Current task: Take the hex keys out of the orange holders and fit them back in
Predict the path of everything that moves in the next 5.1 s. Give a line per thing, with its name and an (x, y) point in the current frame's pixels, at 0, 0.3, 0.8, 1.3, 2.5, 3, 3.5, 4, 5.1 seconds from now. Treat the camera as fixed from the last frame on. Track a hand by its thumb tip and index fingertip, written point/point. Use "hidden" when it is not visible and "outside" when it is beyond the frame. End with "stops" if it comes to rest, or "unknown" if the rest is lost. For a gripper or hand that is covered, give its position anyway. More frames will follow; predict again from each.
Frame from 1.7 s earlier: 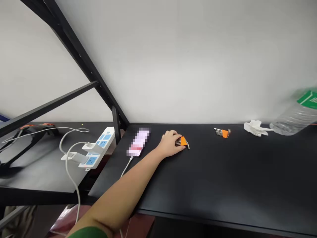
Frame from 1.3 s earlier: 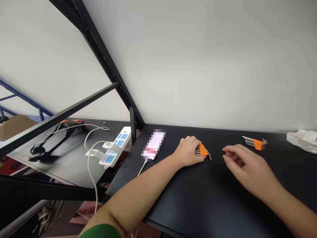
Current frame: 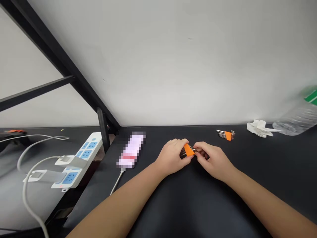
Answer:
orange hex key holder: (189, 150) (182, 145) (185, 145) (184, 144) (189, 153) (190, 153) (181, 145) (156, 135) (193, 144)
large silver hex key: (195, 151) (200, 146) (196, 157) (193, 165) stops
medium silver hex key: hidden hidden hidden hidden hidden (195, 153) (195, 150) (190, 166) (193, 159)
left hand: (191, 156)/(188, 147) (183, 150)/(183, 141) (186, 151)/(183, 137) (187, 151)/(184, 137) (191, 160)/(191, 148) (192, 160)/(191, 148) (183, 151)/(182, 141) (160, 139)/(156, 133) (196, 150)/(195, 137)
right hand: (199, 154)/(193, 151) (207, 148)/(205, 147) (202, 161)/(194, 161) (208, 169)/(194, 168) (197, 158)/(195, 159) (196, 155)/(194, 156) (204, 153)/(201, 152) (202, 169)/(197, 170) (203, 147)/(199, 148)

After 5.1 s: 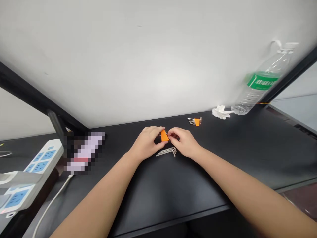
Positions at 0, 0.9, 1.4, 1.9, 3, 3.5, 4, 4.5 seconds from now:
mid-small silver hex key: (169, 136) (167, 150) stops
small silver hex key: hidden hidden (170, 136) (177, 136) (168, 152) hidden hidden hidden
left hand: (167, 141)/(166, 130) (164, 143)/(165, 131) (168, 146)/(168, 136) (164, 144)/(165, 132) (162, 141)/(161, 129) (169, 147)/(168, 135) stops
right hand: (172, 138)/(169, 139) (173, 154)/(170, 154) (171, 138)/(169, 140) (176, 138)/(177, 139) (170, 154)/(168, 155) (171, 136)/(169, 138) (169, 136)/(169, 140) (172, 137)/(171, 140)

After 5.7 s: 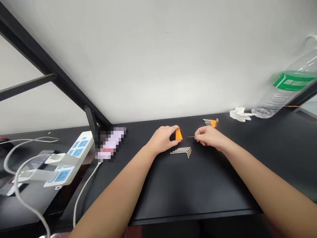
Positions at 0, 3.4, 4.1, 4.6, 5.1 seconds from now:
thin silver hex key: (191, 137) (186, 146) hidden hidden hidden
thin silver hex key: hidden hidden (187, 133) (187, 139) (186, 146)
right hand: (197, 139)/(197, 140) (238, 208)/(220, 208) (188, 135)/(188, 136) (194, 141)/(197, 143) (189, 152)/(189, 150)

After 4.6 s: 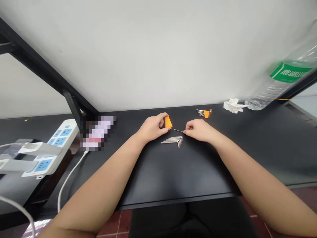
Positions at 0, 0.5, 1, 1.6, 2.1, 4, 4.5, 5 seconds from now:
largest silver hex key: (170, 142) (170, 142) (170, 142) (174, 138) (179, 122) (177, 128) (175, 127) (173, 128)
thin silver hex key: (179, 130) (176, 137) hidden hidden hidden hidden hidden hidden
right hand: (186, 132)/(188, 134) (180, 142)/(180, 141) (182, 136)/(181, 134) (183, 139)/(183, 141) (189, 122)/(183, 124) unknown

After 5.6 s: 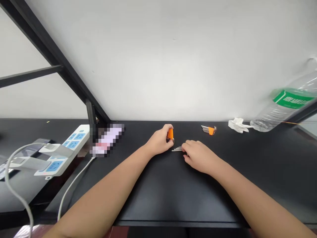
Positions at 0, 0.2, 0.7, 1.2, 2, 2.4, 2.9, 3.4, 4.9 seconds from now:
orange hex key holder: (170, 134) (170, 134) (171, 135) (174, 136) (174, 140) (176, 143) (175, 139) (171, 134) (175, 137)
left hand: (171, 141)/(173, 130) (172, 141)/(173, 130) (172, 141)/(174, 130) (175, 143)/(175, 132) (176, 146)/(175, 134) (177, 147)/(178, 137) (178, 145)/(174, 134) (172, 140)/(173, 128) (177, 143)/(178, 131)
right hand: (188, 154)/(187, 156) (187, 153)/(186, 155) (190, 150)/(188, 151) (189, 141)/(186, 143) (192, 142)/(186, 144) (186, 146)/(179, 146) (183, 146)/(176, 141) (189, 150)/(189, 154) (191, 148)/(189, 149)

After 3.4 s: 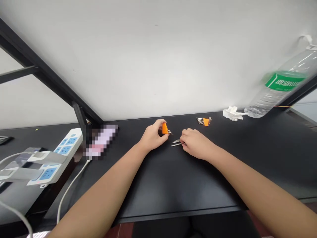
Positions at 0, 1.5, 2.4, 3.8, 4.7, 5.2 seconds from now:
orange hex key holder: (165, 129) (170, 132) (170, 134) (170, 129) (171, 131) (173, 132)
mid-small silver hex key: hidden (179, 140) (178, 131) hidden hidden hidden
left hand: (167, 135)/(167, 123) (172, 137)/(172, 126) (172, 138)/(173, 127) (171, 133)/(174, 126) (173, 135)/(172, 124) (175, 138)/(176, 127)
right hand: (185, 143)/(185, 147) (186, 141)/(185, 142) (186, 130)/(181, 133) (183, 140)/(182, 141) (187, 133)/(184, 134) (185, 130)/(180, 133)

